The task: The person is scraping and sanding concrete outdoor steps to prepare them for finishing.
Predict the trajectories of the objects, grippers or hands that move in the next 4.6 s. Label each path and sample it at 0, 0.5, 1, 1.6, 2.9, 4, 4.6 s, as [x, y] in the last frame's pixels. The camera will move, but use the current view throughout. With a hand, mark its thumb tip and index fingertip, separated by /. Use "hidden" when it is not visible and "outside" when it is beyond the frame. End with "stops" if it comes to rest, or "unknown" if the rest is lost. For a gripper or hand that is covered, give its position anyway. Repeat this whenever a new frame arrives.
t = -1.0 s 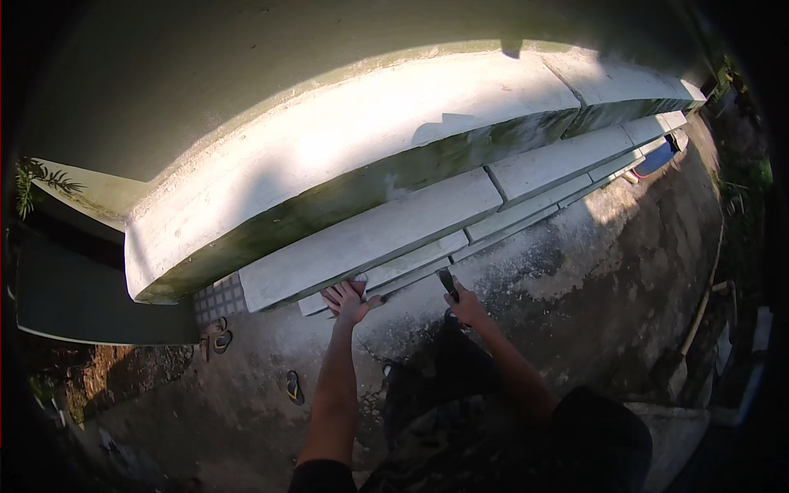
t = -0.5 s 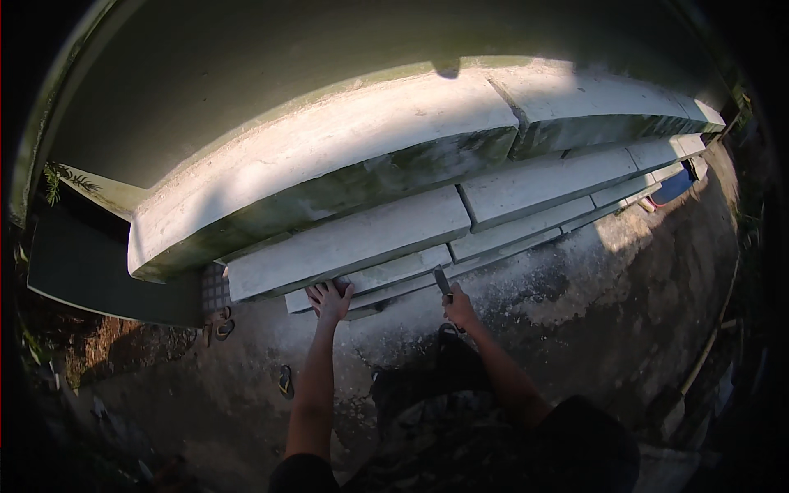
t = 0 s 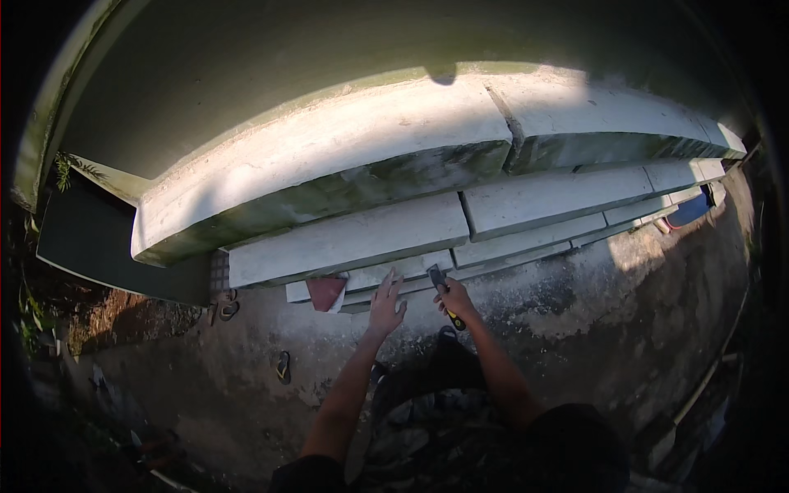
scraper with black and yellow handle: [445, 296] [446, 287] [441, 284] [437, 288] [451, 280] [441, 281] [438, 307]
left hand: [402, 303]/[397, 276] [418, 303]/[405, 270] [425, 304]/[406, 269] [421, 311]/[407, 271] [418, 313]/[408, 270] [413, 315]/[410, 273] [397, 302]/[401, 278]
right hand: [438, 286]/[440, 289] [433, 276]/[436, 281] [429, 269]/[433, 277] [427, 267]/[428, 280] [431, 274]/[437, 278] [434, 274]/[441, 282] [428, 298]/[430, 300]

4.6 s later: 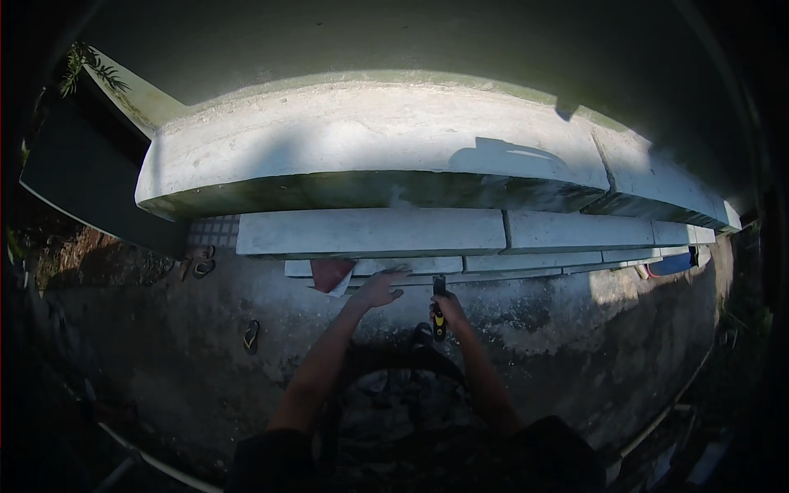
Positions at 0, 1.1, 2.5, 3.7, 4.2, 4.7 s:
left hand: [401, 296]/[409, 272] [340, 280]/[324, 257] [385, 285]/[385, 272] [386, 305]/[398, 258] unknown

